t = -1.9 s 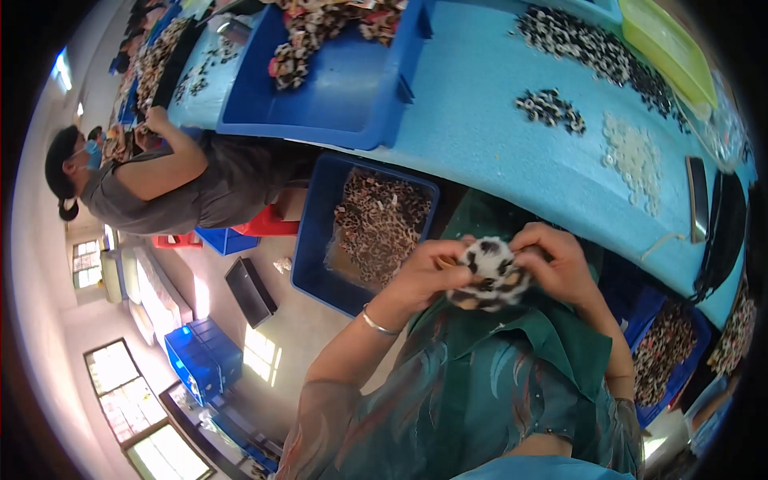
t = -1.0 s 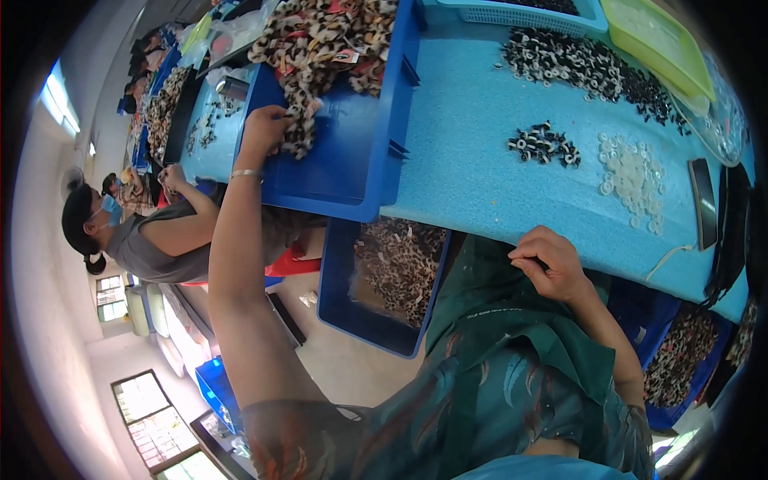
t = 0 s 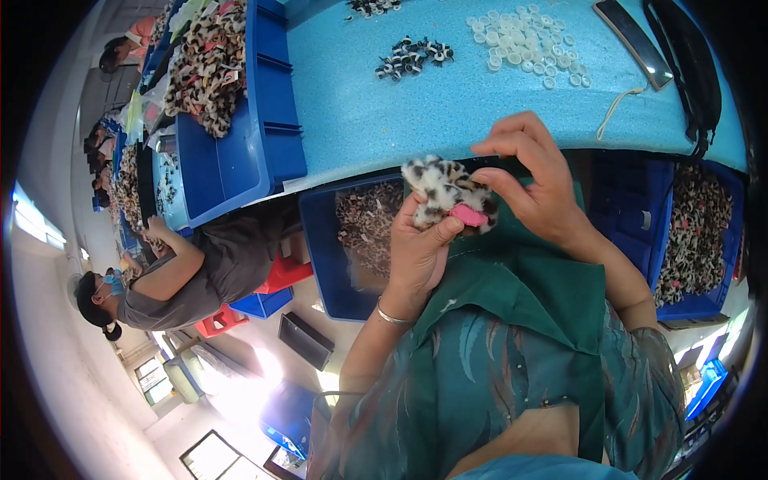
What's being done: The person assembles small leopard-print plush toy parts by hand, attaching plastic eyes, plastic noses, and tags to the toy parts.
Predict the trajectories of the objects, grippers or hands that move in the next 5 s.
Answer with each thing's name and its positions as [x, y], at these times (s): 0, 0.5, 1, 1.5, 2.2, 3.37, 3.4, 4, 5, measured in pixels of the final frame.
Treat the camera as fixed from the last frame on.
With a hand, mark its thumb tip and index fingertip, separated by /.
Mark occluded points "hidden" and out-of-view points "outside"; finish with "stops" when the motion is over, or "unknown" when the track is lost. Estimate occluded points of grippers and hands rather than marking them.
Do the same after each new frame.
leopard-print plush toy: [449, 196] [450, 196] [439, 182] [439, 179] [443, 179] [431, 176] [430, 178] [456, 214] [446, 196]
left hand: [461, 218]/[447, 178] [474, 223]/[451, 191] [451, 196]/[440, 190] [448, 193]/[435, 180] [447, 193]/[438, 172] [433, 188]/[406, 150] [431, 187]/[405, 148] [463, 218]/[453, 206] [419, 180]/[440, 165]
right hand: [479, 178]/[479, 150] [478, 197]/[481, 190] [467, 189]/[467, 183] [464, 197]/[468, 189] [466, 198]/[467, 194] [460, 208]/[452, 185] [461, 207]/[453, 185] [468, 190]/[471, 177] [467, 126]/[461, 113]

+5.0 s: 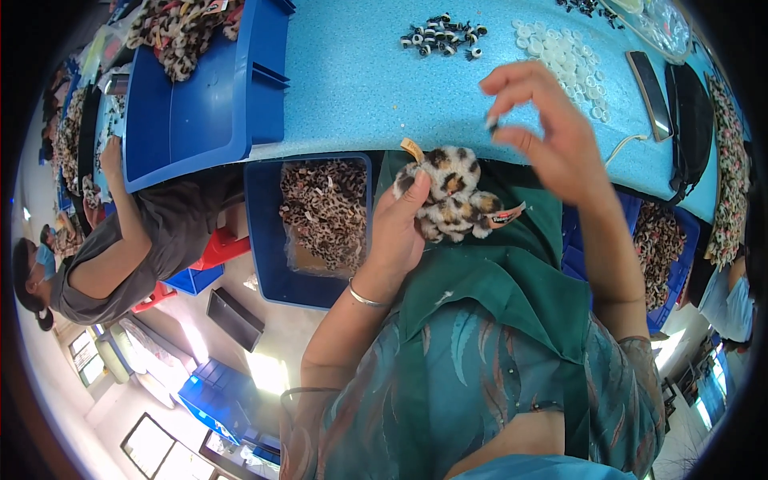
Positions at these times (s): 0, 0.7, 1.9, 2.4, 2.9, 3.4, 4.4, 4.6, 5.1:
leopard-print plush toy: [450, 194] [455, 202] [490, 238] [487, 227] [478, 232] [486, 224] [480, 217] [487, 232] [468, 206]
black plastic toy eye: [492, 125] hidden hidden hidden hidden hidden hidden [494, 223] [465, 195]
translucent plastic washer: hidden hidden [569, 113] [497, 177] [482, 205] [483, 201] hidden hidden hidden
left hand: [422, 172]/[442, 158] [449, 196]/[444, 184] [481, 239]/[489, 218] [476, 234]/[492, 211] [469, 236]/[495, 224] [476, 227]/[492, 207] [469, 214]/[469, 199] [479, 236]/[486, 220] [449, 213]/[458, 181]
right hand: [498, 129]/[499, 114] [466, 207]/[474, 191] [570, 121]/[574, 111] [514, 175]/[512, 165] [495, 207]/[485, 198] [500, 229]/[489, 198] [489, 206]/[488, 193] [488, 200]/[487, 198] [487, 112]/[487, 105]

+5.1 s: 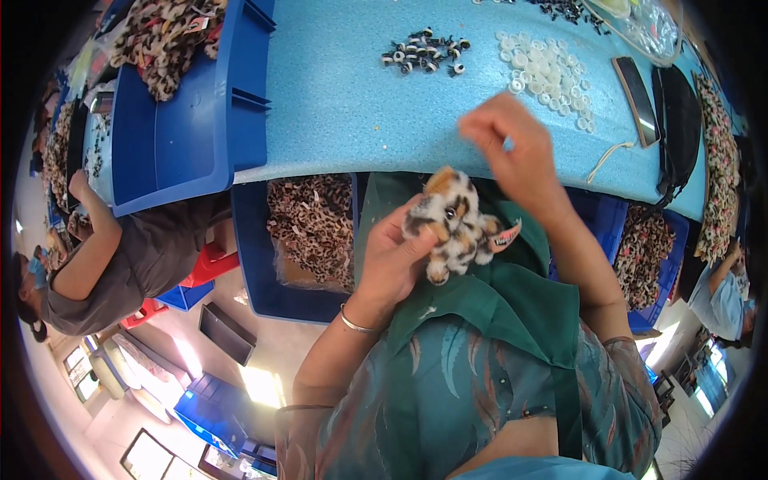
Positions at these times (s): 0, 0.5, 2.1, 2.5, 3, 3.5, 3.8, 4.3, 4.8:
leopard-print plush toy: [454, 224] [436, 201] [467, 134] [461, 170] [468, 186] [489, 231] [491, 229] [461, 182] [474, 191]
black plastic toy eye: [450, 214] [429, 184] hidden hidden hidden hidden hidden hidden hidden
black plastic toy eye: hidden [468, 75] hidden [479, 166] hidden hidden hidden hidden hidden
translucent plastic washer: hidden hidden hidden [521, 87] [521, 87] [521, 87] [521, 87] [519, 86] [487, 128]
left hand: [434, 233]/[442, 199] [414, 201]/[422, 179] [438, 95]/[459, 103] [450, 154]/[457, 142] [463, 192]/[462, 174] [464, 241]/[490, 226] [469, 228]/[487, 217] [428, 190]/[450, 178] [446, 205]/[465, 201]
right hand: [471, 129]/[471, 121] [476, 78]/[473, 65] [487, 126]/[486, 106] [485, 182]/[483, 165] [483, 201]/[483, 177] [485, 229]/[497, 217] [493, 231]/[497, 213] [522, 110]/[517, 96] [497, 131]/[497, 123]

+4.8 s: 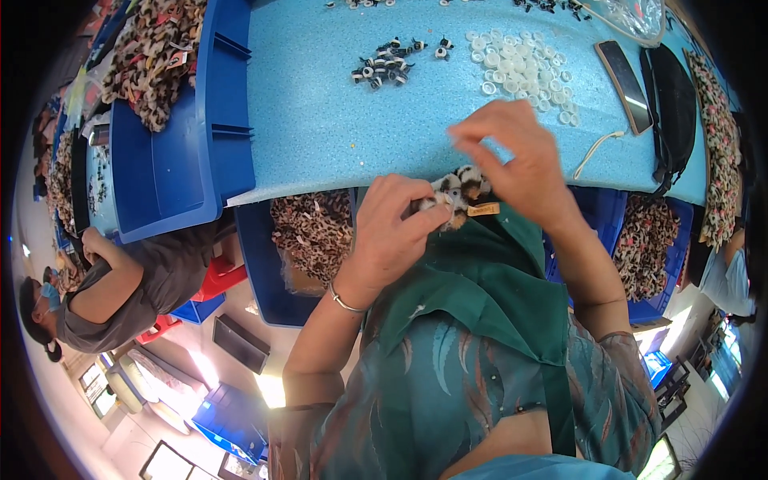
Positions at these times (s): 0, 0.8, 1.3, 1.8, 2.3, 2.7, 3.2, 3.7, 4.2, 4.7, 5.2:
leopard-print plush toy: [454, 198] [455, 227] [457, 243] [454, 237] [446, 247] [455, 258] [433, 256] [438, 269] [429, 263] [432, 238] [410, 234]
translucent plastic washer: [454, 137] [435, 218] hidden hidden hidden hidden hidden hidden hidden hidden hidden
left hand: [428, 214]/[443, 209] [422, 215]/[434, 216] [427, 231]/[439, 225] [429, 227]/[437, 225] [432, 232]/[419, 224] [431, 241]/[434, 192] [424, 255]/[400, 195] [419, 271]/[423, 232] [439, 263]/[422, 235] [428, 240]/[419, 224] [407, 227]/[392, 215]
right hand: [471, 136]/[469, 128] [453, 227]/[439, 206] [468, 229]/[453, 211] [468, 227]/[449, 209] [453, 211]/[449, 206] [454, 217]/[453, 203] [438, 232]/[440, 216] [422, 237]/[420, 222] [417, 231]/[408, 222] [436, 217]/[435, 215] [420, 219]/[422, 218]

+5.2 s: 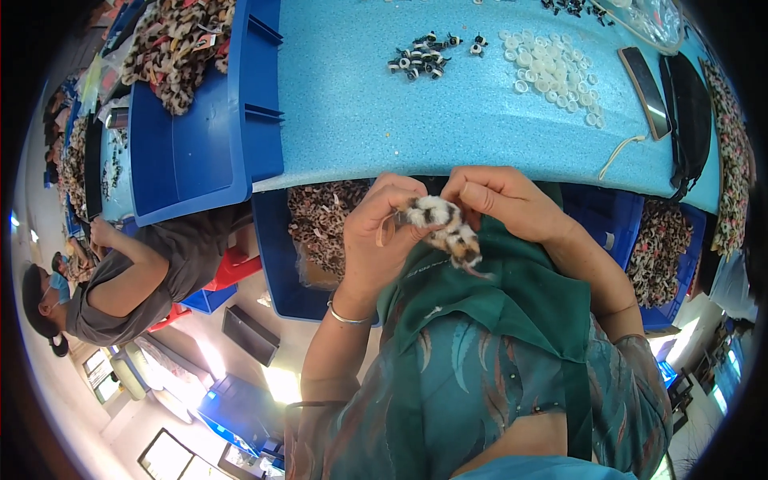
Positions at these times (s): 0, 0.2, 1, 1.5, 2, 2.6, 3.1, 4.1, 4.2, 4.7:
leopard-print plush toy: [442, 227] [451, 228] [451, 209] [452, 214] [459, 204] [455, 203] [451, 199] [482, 246] [485, 250] [482, 253]
black plastic toy eye: [476, 49] [476, 49] [476, 49] [484, 65] [469, 101] [468, 108] hidden hidden hidden hidden
left hand: [438, 220]/[424, 207] [443, 232]/[434, 213] [425, 193]/[440, 181] [430, 196]/[437, 184] [438, 187]/[446, 176] [435, 185]/[443, 174] [455, 198]/[452, 182] [463, 249]/[472, 238] [466, 260]/[479, 253] [469, 250]/[475, 225]
right hand: [453, 212]/[453, 212] [455, 214]/[457, 208] [483, 35]/[504, 36] [490, 67]/[497, 60] [492, 96]/[490, 85] [484, 121]/[478, 107] [481, 212]/[482, 198] [496, 242]/[491, 228] [499, 247]/[500, 240] [498, 247]/[496, 234]

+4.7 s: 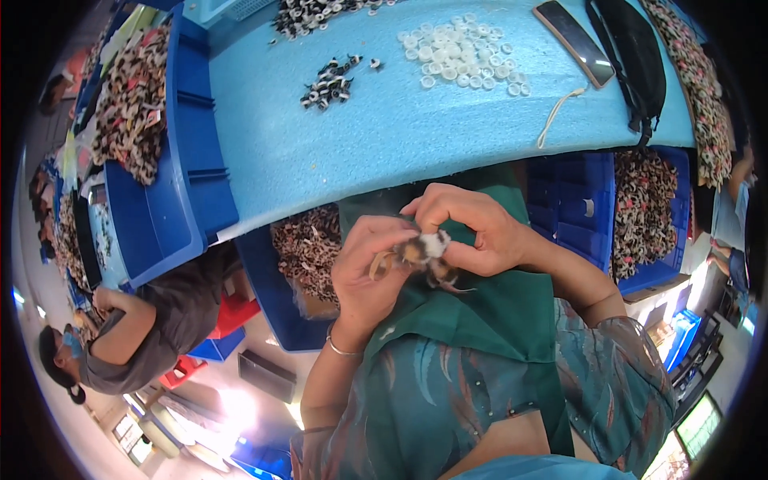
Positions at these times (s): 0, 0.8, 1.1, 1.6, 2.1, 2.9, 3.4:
leopard-print plush toy: [426, 256] [435, 253] [435, 250] [430, 254] [444, 248] [438, 243] [435, 248]
translucent plastic washer: [524, 90] [526, 95] [435, 205] [426, 230] hidden hidden hidden
left hand: [417, 255]/[411, 230] [417, 252]/[443, 240] [422, 250]/[450, 242] [425, 247]/[443, 239] [428, 245]/[430, 225] [423, 245]/[418, 224] [421, 245]/[418, 228]
right hand: [442, 246]/[433, 234] [524, 100]/[528, 91] [449, 199]/[447, 191] [442, 226]/[433, 221] [443, 245]/[437, 223] [441, 233]/[432, 219] [440, 230]/[438, 219]

